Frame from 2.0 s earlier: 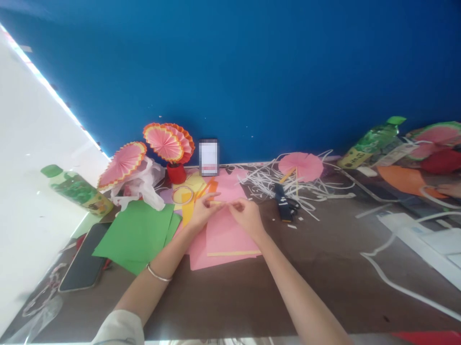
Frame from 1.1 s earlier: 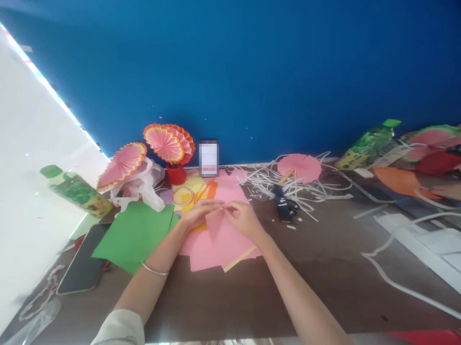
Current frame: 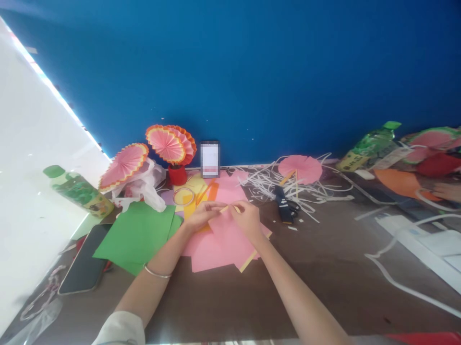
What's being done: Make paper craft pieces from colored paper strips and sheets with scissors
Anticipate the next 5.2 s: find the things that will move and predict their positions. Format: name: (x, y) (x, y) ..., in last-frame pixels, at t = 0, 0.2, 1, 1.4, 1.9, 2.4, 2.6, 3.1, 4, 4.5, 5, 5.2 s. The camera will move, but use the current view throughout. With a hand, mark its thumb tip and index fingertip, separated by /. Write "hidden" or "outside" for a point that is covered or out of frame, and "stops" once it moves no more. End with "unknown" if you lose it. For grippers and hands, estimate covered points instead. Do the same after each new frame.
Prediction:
pink paper sheet with yellow edges: (234, 235) (233, 235) (233, 234) (234, 235) (232, 238) (232, 239) (231, 241) (230, 241) (229, 246) (243, 222) (238, 227) (238, 227)
thin orange paper strip: hidden hidden hidden hidden hidden hidden hidden hidden hidden (201, 193) (205, 189) (229, 203)
left hand: (222, 213)/(227, 205) (223, 210)/(226, 205) (224, 212)/(227, 207) (224, 212)/(226, 210) (225, 211)/(226, 213) (226, 209)/(228, 210) (227, 209)/(229, 208) (225, 210)/(228, 210) (228, 211)/(227, 217) (195, 199)/(196, 197) (202, 197)/(206, 195) (221, 207)/(219, 203)
right hand: (233, 206)/(230, 208) (230, 208)/(227, 209) (234, 203)/(234, 205) (233, 203)/(233, 205) (232, 204)/(231, 206) (231, 205)/(229, 208) (231, 206)/(227, 208) (231, 206)/(228, 206) (231, 206)/(228, 203) (259, 197)/(255, 190) (237, 203)/(234, 198) (225, 206)/(224, 205)

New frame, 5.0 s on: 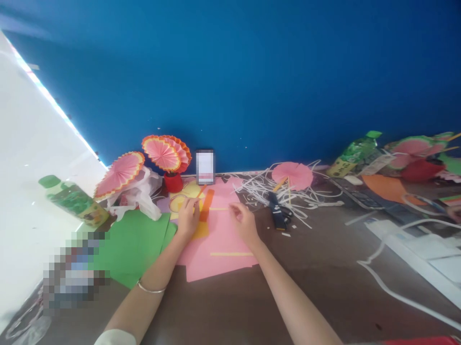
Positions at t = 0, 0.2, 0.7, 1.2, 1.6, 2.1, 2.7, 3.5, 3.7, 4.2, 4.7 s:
thin orange paper strip: (200, 196) (223, 210) (226, 213) (225, 210) (220, 212) (217, 212) stops
left hand: (197, 204)/(201, 202) (215, 214)/(213, 210) (216, 220)/(217, 223) (217, 221)/(220, 223) (217, 214)/(220, 216) (217, 217)/(221, 216) (217, 217)/(220, 219) (216, 216)/(219, 219) (217, 216)/(220, 219) (216, 217)/(220, 218) (216, 218)/(222, 216)
right hand: (231, 210)/(228, 205) (219, 213)/(218, 212) (236, 202)/(236, 204) (236, 202)/(238, 203) (223, 214)/(221, 212) (222, 216)/(218, 217) stops

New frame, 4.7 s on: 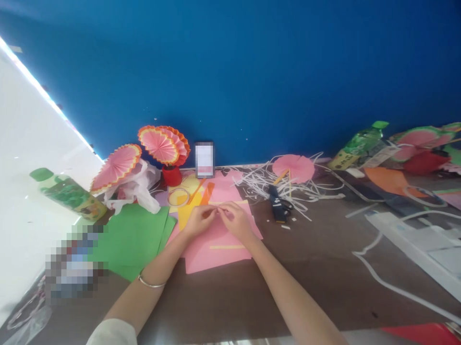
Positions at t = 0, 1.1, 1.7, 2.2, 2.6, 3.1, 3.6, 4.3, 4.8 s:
thin orange paper strip: (214, 206) (202, 198) (219, 200) (231, 204) (225, 190) (224, 186) (217, 204) stops
left hand: (215, 212)/(222, 209) (197, 194)/(195, 195) (202, 197)/(199, 199) (213, 213)/(215, 216) (213, 201)/(215, 204) (215, 205)/(219, 206) (217, 209)/(223, 208) stops
right hand: (221, 211)/(218, 210) (224, 213)/(216, 211) (241, 200)/(236, 198) (253, 195)/(249, 193) (245, 199)/(241, 190) (222, 211)/(217, 206) stops

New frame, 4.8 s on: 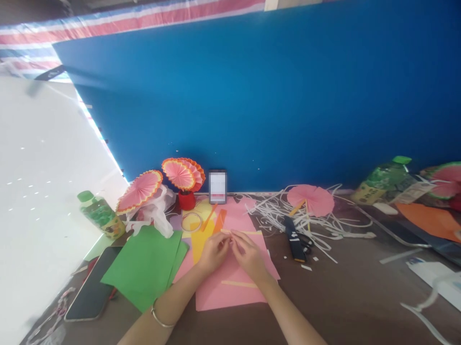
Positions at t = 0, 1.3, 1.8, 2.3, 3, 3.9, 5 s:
pink paper sheet with yellow edges: (241, 263) (241, 263) (241, 263) (241, 263) (241, 263) (245, 250) (246, 259)
thin orange paper strip: (228, 232) (202, 220) (230, 232) (282, 263) (296, 277) (281, 284) (235, 228)
left hand: (227, 241)/(233, 241) (194, 219)/(194, 225) (227, 232)/(230, 235) (236, 231)/(241, 231) (264, 238)/(256, 237) (222, 229)/(222, 232) (231, 230)/(235, 229)
right hand: (236, 241)/(228, 233) (291, 218)/(286, 218) (246, 239)/(240, 228) (279, 233)/(277, 235) (291, 236)/(291, 240) (265, 244)/(268, 248) (232, 229)/(234, 233)

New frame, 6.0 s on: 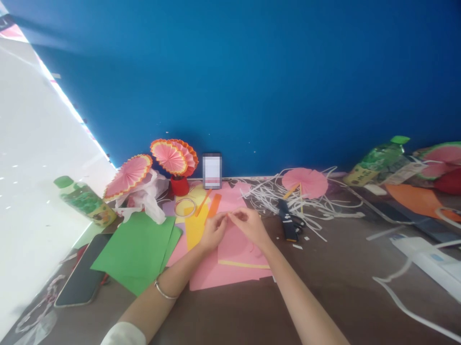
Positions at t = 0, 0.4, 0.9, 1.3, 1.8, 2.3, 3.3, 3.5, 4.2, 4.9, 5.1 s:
thin orange paper strip: (230, 214) (231, 214) (231, 214) (231, 213) (231, 214) (233, 212) (233, 210) (232, 211) (230, 215) (225, 228) (224, 227)
left hand: (228, 218)/(233, 214) (227, 216)/(233, 219) (223, 212)/(223, 222) (224, 213)/(224, 222) (226, 213)/(229, 215) (224, 211)/(227, 212) (227, 213)/(230, 210) (227, 214)/(231, 211) (233, 217)/(237, 214) stops
right hand: (229, 215)/(232, 219) (229, 215)/(231, 219) (233, 213)/(233, 215) (233, 213)/(233, 215) (231, 216)/(231, 216) (236, 213)/(236, 214) (240, 212)/(240, 211) (240, 211)/(240, 212) (238, 214)/(237, 212) (235, 217)/(232, 216) (237, 215)/(235, 211)

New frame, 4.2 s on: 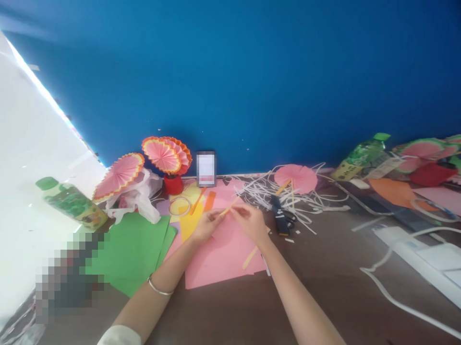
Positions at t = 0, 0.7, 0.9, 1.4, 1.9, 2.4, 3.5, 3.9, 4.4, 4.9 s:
pink paper sheet with yellow edges: (235, 237) (238, 239) (237, 239) (237, 240) (237, 244) (235, 246) (233, 251) (232, 250) (234, 237) (231, 241)
thin orange paper strip: (225, 212) (220, 225) (219, 224) (219, 225) (217, 233) (214, 233) (215, 232) (218, 227) (225, 214) (220, 218)
left hand: (227, 214)/(231, 211) (229, 216)/(232, 211) (228, 216)/(232, 210) (230, 218)/(232, 213) (230, 216)/(233, 213) (228, 215)/(227, 219) (231, 218)/(230, 222) (223, 214)/(225, 221) (194, 206)/(194, 206) (193, 205)/(191, 204)
right hand: (233, 211)/(232, 209) (229, 214)/(227, 213) (231, 211)/(229, 208) (234, 209)/(233, 209) (231, 212)/(229, 213) (230, 212)/(228, 213) (232, 212)/(231, 214) (237, 212)/(235, 212) (244, 207)/(244, 205) (239, 210)/(237, 208)

